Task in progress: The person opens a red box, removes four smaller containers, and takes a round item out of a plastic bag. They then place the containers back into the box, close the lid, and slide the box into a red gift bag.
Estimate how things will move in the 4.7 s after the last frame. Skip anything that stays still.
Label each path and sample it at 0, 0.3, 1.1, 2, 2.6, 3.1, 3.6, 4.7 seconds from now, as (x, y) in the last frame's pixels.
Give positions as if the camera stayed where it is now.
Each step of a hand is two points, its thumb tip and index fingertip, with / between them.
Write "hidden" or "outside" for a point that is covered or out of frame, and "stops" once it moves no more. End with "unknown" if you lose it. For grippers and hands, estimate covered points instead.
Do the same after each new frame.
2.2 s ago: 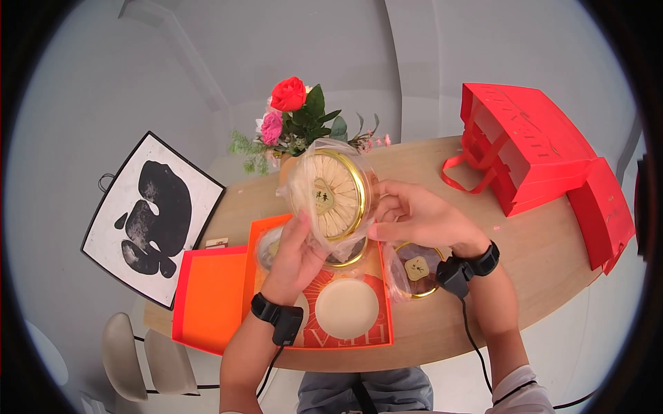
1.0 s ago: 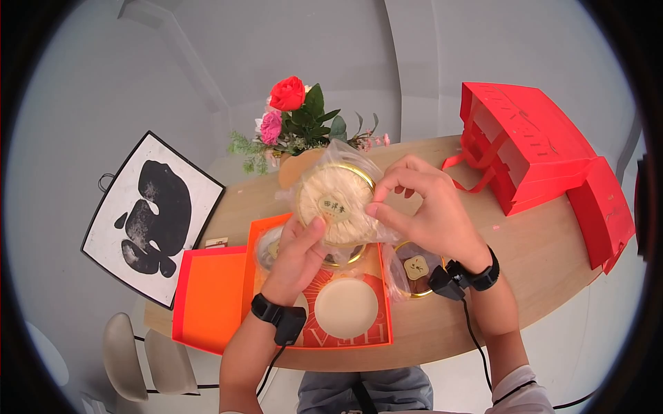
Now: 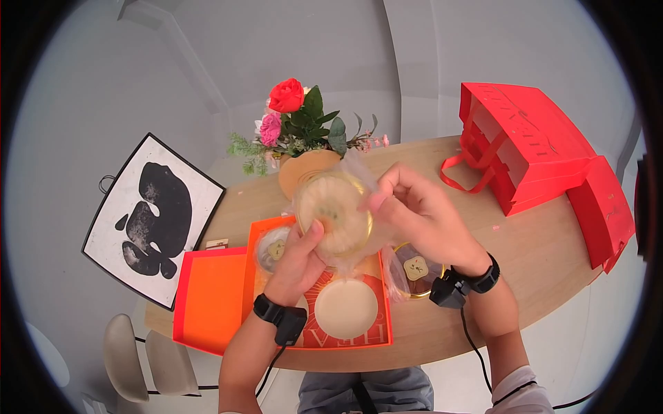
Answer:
round gold-rimmed container of pale slices in clear plastic wrap: (334, 214) (336, 219) (328, 207) (342, 221) (341, 226) (344, 230) (337, 273) (346, 306)
left hand: (316, 219)/(330, 200) (311, 217)/(329, 200) (310, 209)/(324, 195) (327, 230)/(330, 195) (304, 236)/(329, 197) (308, 219)/(330, 203) (323, 265)/(323, 233) (328, 298)/(322, 278)
right hand: (376, 200)/(379, 202) (395, 176)/(399, 172) (379, 223)/(376, 172) (354, 200)/(349, 177) (353, 202)/(341, 191) (354, 203)/(344, 191) (344, 240)/(335, 222) (428, 305)/(407, 237)

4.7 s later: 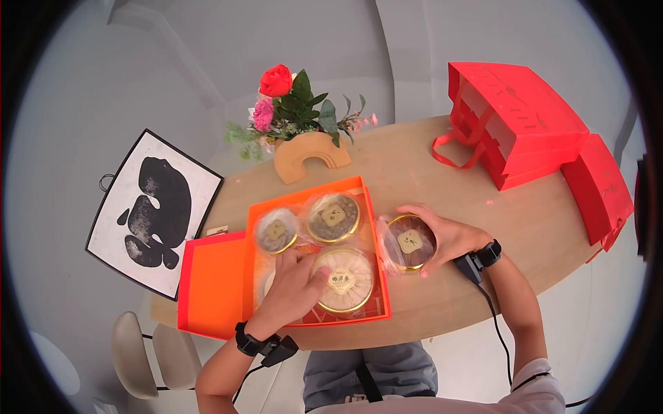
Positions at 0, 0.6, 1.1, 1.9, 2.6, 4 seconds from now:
round gold-rimmed container of dark red slices in clear plastic wrap: (409, 241) (406, 243) (406, 241) (378, 208) (340, 207) hidden
left hand: (324, 272)/(318, 254) (322, 270)/(321, 251) (325, 269)/(327, 251) (324, 206)/(336, 191) (309, 214)/(327, 193) unknown
right hand: (424, 277)/(399, 211) (414, 279)/(388, 226) (412, 273)/(392, 227) (388, 242)/(364, 185) (349, 240)/(335, 184) (374, 244)/(339, 167)

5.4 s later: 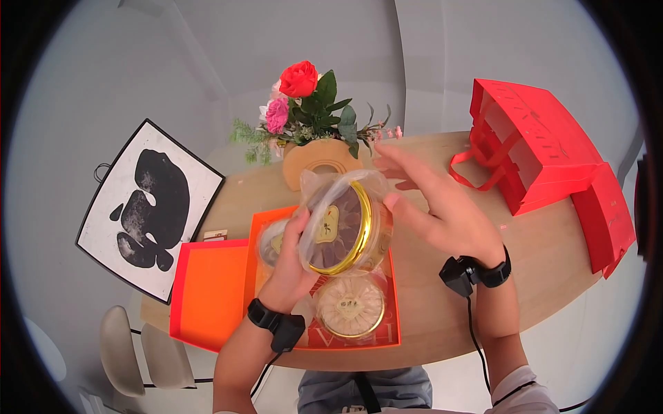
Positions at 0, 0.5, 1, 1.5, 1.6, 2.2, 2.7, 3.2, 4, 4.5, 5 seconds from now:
round gold-rimmed container of dark red slices in clear plastic wrap: (340, 226) (355, 236) (330, 197) (320, 186) (321, 187) (308, 210) (328, 210) (337, 227) (336, 240) (330, 223) (332, 232)
left hand: (303, 211)/(329, 200) (318, 216)/(346, 211) (288, 203)/(335, 197) (298, 209)/(340, 196) (302, 212)/(336, 196) (289, 219)/(317, 198) (302, 224)/(323, 197) (313, 235)/(328, 201) (298, 238)/(330, 208) (299, 219)/(324, 202) (295, 227)/(328, 204)
right hand: (396, 193)/(389, 150) (402, 195)/(388, 176) (406, 176)/(405, 170) (363, 239)/(365, 216) (362, 241)/(363, 219) (414, 191)/(421, 186) (432, 166)/(440, 167) (385, 181)/(404, 161) (392, 166)/(409, 178) (362, 232)/(370, 169) (343, 223)/(345, 167)

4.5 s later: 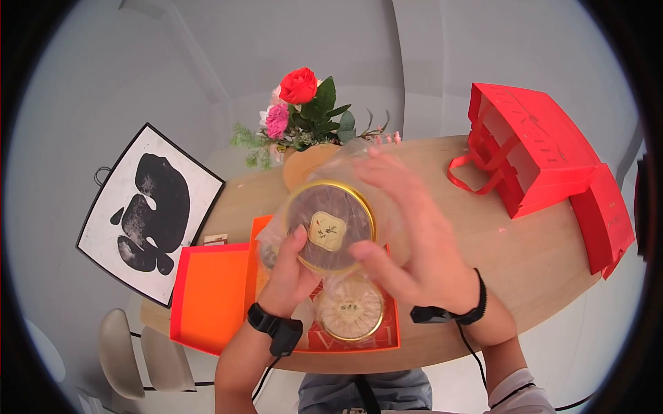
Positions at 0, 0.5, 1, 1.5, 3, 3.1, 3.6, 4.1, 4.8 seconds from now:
round gold-rimmed container of dark red slices in clear plastic wrap: (329, 228) (332, 237) (338, 240) (340, 236) (279, 312) (280, 312) (282, 312) (284, 311) (286, 307)
right hand: (361, 238)/(369, 177) (342, 229)/(344, 173) (350, 229)/(341, 184) (349, 227)/(347, 183) (383, 214)/(373, 193) (380, 214)/(373, 195) (377, 217)/(371, 203) (368, 216)/(367, 206) (410, 216)/(409, 220)

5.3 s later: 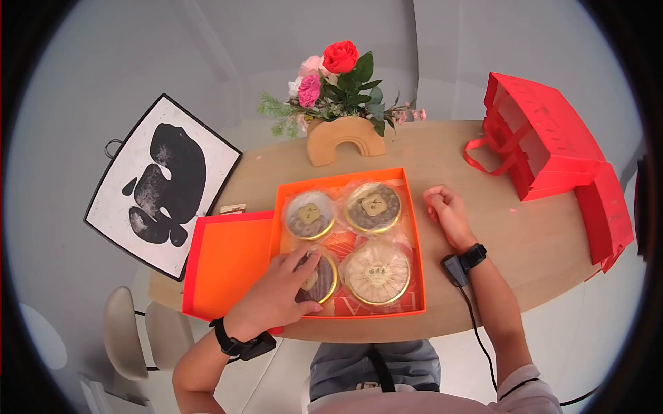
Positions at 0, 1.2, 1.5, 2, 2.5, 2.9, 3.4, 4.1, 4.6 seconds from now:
red square box lid with orange interior: (230, 265) (233, 271) (232, 281) (225, 294) (162, 294) (160, 231) (289, 254) (350, 279) (345, 276)
left hand: (317, 309)/(316, 254) (229, 322)/(233, 326) (230, 329)/(231, 324) (222, 345)/(221, 327) (178, 366)/(166, 350) (160, 332)/(137, 327) (230, 329)/(211, 321) (346, 344)/(337, 336) (338, 339)/(296, 320)
right hand: (428, 193)/(426, 194) (424, 196)/(423, 199) (424, 197)/(422, 199) (423, 196)/(421, 199) (422, 197)/(420, 200) (425, 197)/(422, 200) (424, 198)/(422, 201) (425, 198)/(420, 201) (430, 200)/(411, 205)

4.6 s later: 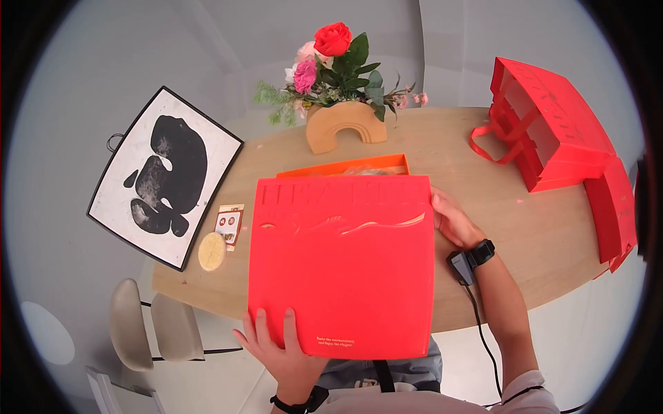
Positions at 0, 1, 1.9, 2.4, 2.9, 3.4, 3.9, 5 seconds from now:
red square box lid with orange interior: (342, 267) (341, 248) (343, 227) stops
left hand: (333, 333)/(288, 312) (313, 329)/(249, 296) (316, 311)/(252, 277) (316, 312)/(250, 279) (317, 308)/(248, 277) (251, 293)/(256, 269) (252, 286)/(261, 265) (256, 287)/(265, 267)
right hand: (431, 187)/(412, 193) (418, 198)/(416, 212) (417, 201)/(419, 213) (417, 200)/(420, 212) (421, 196)/(417, 223) (421, 193)/(426, 225) (419, 190)/(431, 223) unknown

